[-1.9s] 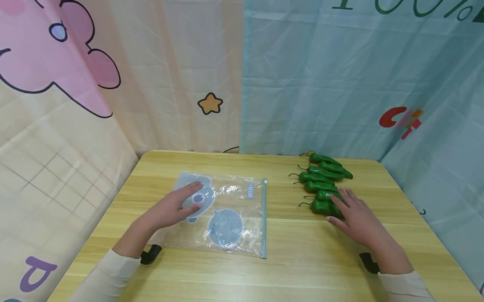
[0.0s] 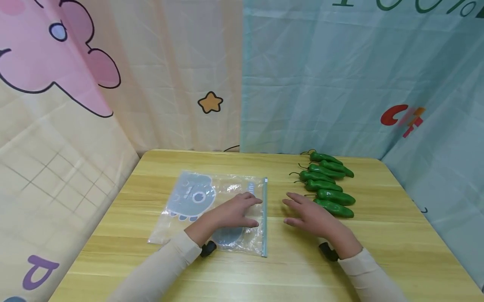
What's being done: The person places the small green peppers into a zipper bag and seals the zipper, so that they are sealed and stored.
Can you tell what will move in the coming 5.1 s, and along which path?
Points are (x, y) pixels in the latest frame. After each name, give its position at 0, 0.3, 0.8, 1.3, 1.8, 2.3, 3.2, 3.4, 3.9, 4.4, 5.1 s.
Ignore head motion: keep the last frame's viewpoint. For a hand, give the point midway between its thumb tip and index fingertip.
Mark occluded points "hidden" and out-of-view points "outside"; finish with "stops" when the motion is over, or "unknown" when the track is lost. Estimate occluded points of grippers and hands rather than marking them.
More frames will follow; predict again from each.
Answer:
left hand: (259, 214) (268, 211) (271, 211) (265, 213) (261, 215) (261, 216) (262, 218) (262, 219) (261, 222) (259, 218) (251, 205)

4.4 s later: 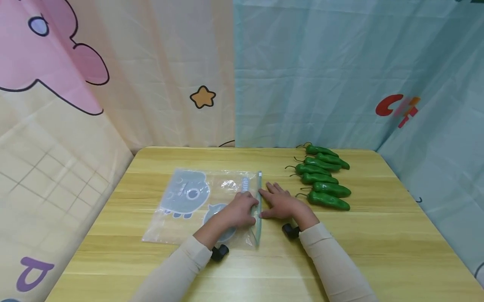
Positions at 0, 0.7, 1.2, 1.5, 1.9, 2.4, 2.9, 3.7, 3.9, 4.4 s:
left hand: (255, 214) (246, 201) (234, 191) (231, 188) (227, 188) (237, 191) stops

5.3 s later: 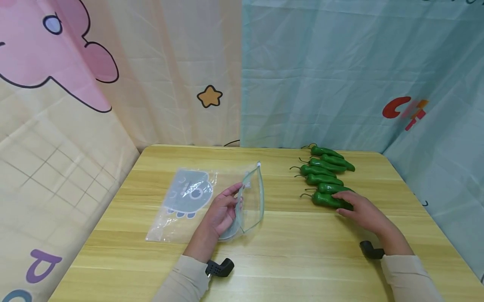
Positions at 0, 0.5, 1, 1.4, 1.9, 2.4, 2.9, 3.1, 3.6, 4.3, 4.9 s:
small green pepper: (331, 201) (331, 201) (324, 200) (315, 201) (300, 200) (286, 202) (279, 206) (277, 207) (271, 211) (260, 220) (255, 220)
right hand: (335, 205) (335, 203) (330, 203) (322, 204) (307, 204) (294, 206) (285, 210) (282, 211) (275, 216) (261, 223) (256, 221)

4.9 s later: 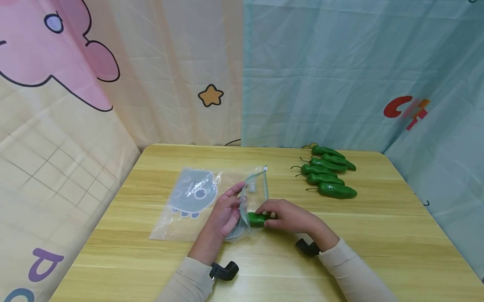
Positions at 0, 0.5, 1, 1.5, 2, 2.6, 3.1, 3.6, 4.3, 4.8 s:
small green pepper: (258, 220) (255, 221) (250, 222) (250, 224) stops
right hand: (258, 221) (254, 221) (248, 222) (253, 224) (249, 225) (251, 223) (271, 207) (292, 192) (316, 180) (328, 182)

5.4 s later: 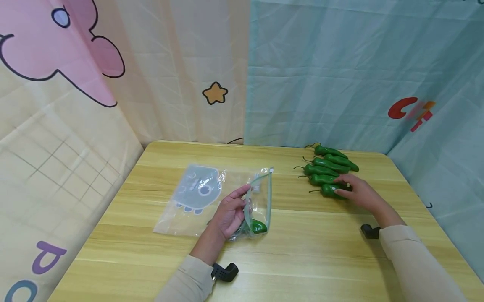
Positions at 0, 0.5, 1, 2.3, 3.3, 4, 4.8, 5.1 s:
small green pepper: (337, 191) (338, 193) (338, 194) (338, 196) (337, 197) (334, 197) (323, 197) (317, 197)
right hand: (334, 187) (335, 190) (335, 194) (336, 197) (336, 198) (334, 197) (323, 199) (317, 198)

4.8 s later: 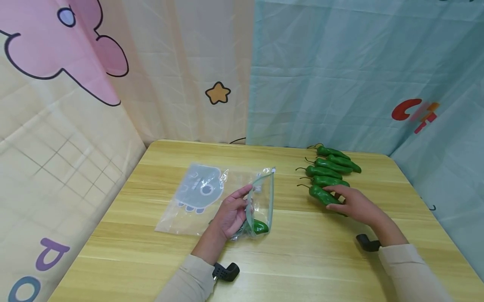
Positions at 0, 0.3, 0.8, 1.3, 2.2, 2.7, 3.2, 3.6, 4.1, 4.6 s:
small green pepper: (325, 198) (320, 197) (311, 198) (304, 203) (290, 209) (286, 211) (282, 213) (277, 214) (274, 215) (269, 215)
right hand: (325, 200) (319, 199) (311, 201) (303, 206) (289, 213) (284, 214) (279, 216) (275, 218) (271, 218) (267, 216)

